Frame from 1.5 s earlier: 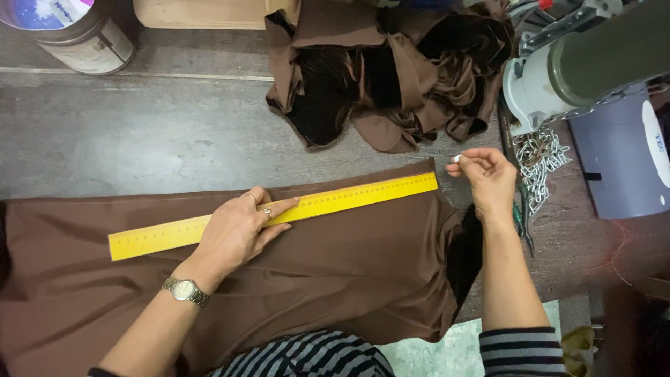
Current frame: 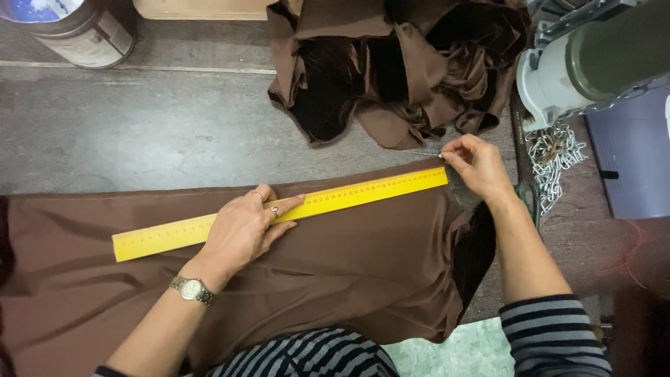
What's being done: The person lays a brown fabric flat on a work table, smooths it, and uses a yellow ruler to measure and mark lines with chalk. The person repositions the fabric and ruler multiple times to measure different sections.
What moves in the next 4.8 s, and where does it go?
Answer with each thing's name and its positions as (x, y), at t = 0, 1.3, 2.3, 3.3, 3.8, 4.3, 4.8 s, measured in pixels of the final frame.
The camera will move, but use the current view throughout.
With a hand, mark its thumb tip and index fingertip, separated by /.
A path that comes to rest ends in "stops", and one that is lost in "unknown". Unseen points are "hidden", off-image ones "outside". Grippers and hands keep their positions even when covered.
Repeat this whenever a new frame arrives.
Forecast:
small white chalk piece: (441, 155) (438, 164) (428, 166) (405, 171) (394, 174) (382, 175) (371, 178)
right hand: (445, 158)/(445, 150) (439, 166)/(440, 164) (431, 167)/(432, 167) (408, 173)/(408, 172) (397, 175)/(397, 173) (385, 177)/(386, 176) (374, 178)/(374, 177)

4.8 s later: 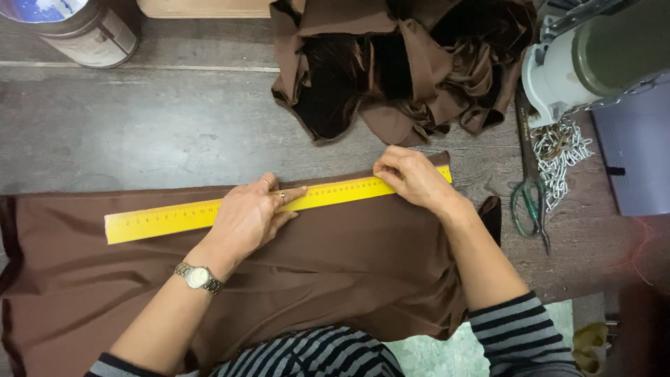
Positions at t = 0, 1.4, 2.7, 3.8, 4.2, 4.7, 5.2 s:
yellow ruler: (280, 202) (281, 201) (248, 208) (162, 133) (178, 131) (178, 131) hidden
small white chalk piece: (375, 175) (328, 181) (326, 179) (455, 167) (460, 189) hidden hidden
large folded brown fabric panel: (247, 278) (247, 278) (247, 278) (247, 278) (247, 278) (248, 287) (231, 216)
left hand: (292, 216)/(303, 194) (291, 215)/(302, 194) (257, 221)/(267, 199) (172, 149)/(175, 116) (135, 187)/(125, 159) (61, 198)/(54, 197) (21, 211)/outside
right hand: (377, 176)/(377, 174) (332, 181)/(334, 180) (330, 178)/(331, 176) (457, 168)/(460, 160) (461, 186)/(462, 186) (461, 173)/(462, 171) (473, 178)/(474, 180)

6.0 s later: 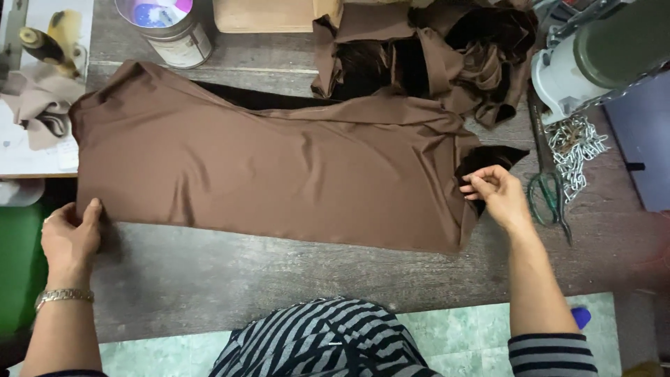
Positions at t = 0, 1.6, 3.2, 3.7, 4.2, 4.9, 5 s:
large folded brown fabric panel: (277, 173) (283, 174) (272, 175) (303, 180) (340, 209) stops
left hand: (95, 203)/(87, 218) (135, 226)/(131, 206) (138, 262)/(133, 250) (129, 243)/(124, 242) (88, 305)/(84, 292) (94, 294)/(81, 304) (98, 294)/(78, 307)
right hand: (472, 178)/(472, 179) (490, 222)/(491, 226) (556, 228)/(560, 229) (513, 200)/(513, 198) (570, 235)/(568, 236) (551, 247)/(553, 246) (552, 252)/(557, 254)

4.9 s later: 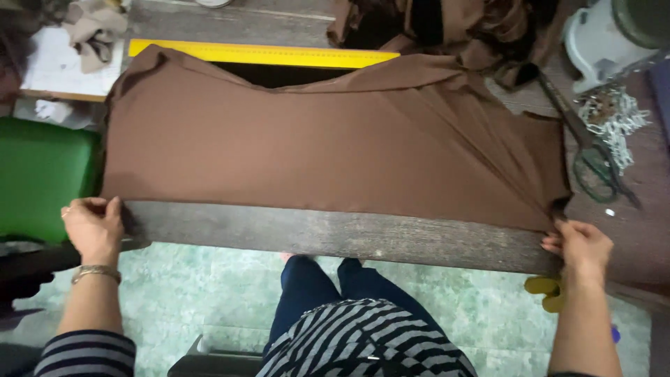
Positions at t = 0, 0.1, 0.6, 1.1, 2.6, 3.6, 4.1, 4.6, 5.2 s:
large folded brown fabric panel: (330, 147) (330, 149) (318, 171) (319, 182) (319, 182) (324, 189) (324, 192) stops
left hand: (114, 198)/(103, 204) (115, 195)/(99, 203) (122, 207)/(124, 223) (171, 192)/(168, 191) (247, 199)/(228, 171) (282, 261)/(283, 229) (282, 260)/(282, 237) (299, 263)/(298, 236) (347, 263)/(349, 247)
right hand: (558, 223)/(561, 222) (559, 229)/(565, 232) (572, 246)/(582, 249) (602, 234)/(610, 218) (575, 216)/(589, 216) (447, 276)/(445, 244) (447, 272)/(447, 249) (451, 275)/(452, 243) (466, 273)/(463, 252)

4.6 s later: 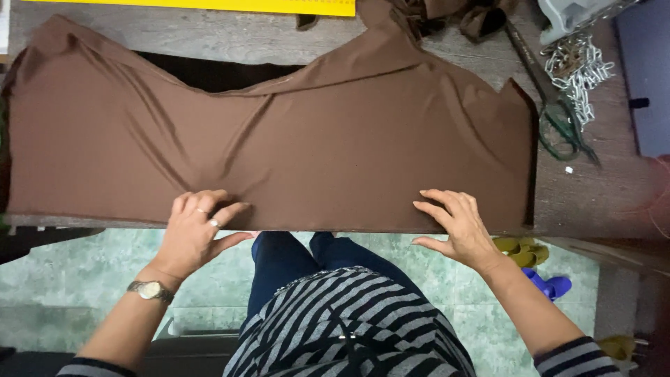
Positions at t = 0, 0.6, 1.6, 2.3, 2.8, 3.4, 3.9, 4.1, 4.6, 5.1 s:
left hand: (249, 236)/(244, 207) (302, 232)/(304, 215) (96, 197)/(73, 179) (158, 176)/(158, 149) (168, 169)/(171, 137) (186, 225)/(183, 212) (170, 236)/(165, 222) (62, 213)/(73, 190) (53, 231)/(49, 217) (38, 230)/(32, 216)
right hand: (414, 238)/(414, 205) (429, 235)/(427, 213) (374, 239)/(364, 208) (372, 236)/(364, 208) (373, 236)/(365, 208) (364, 239)/(355, 216) (359, 240)/(351, 221) (359, 240)/(354, 214) stops

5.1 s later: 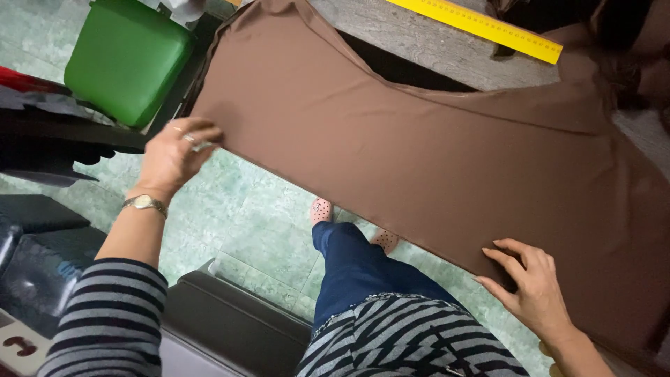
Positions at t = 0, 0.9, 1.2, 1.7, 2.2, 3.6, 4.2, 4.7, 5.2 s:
left hand: (216, 145)/(220, 133) (236, 117)/(220, 84) (264, 123)/(244, 88) (385, 210)/(400, 195) (431, 254)/(442, 246) unknown
right hand: (479, 281)/(488, 251) (521, 246)/(529, 217) (511, 253)/(535, 222) (501, 273)/(506, 256) (498, 278)/(498, 272) outside (575, 271)/(616, 251) outside outside

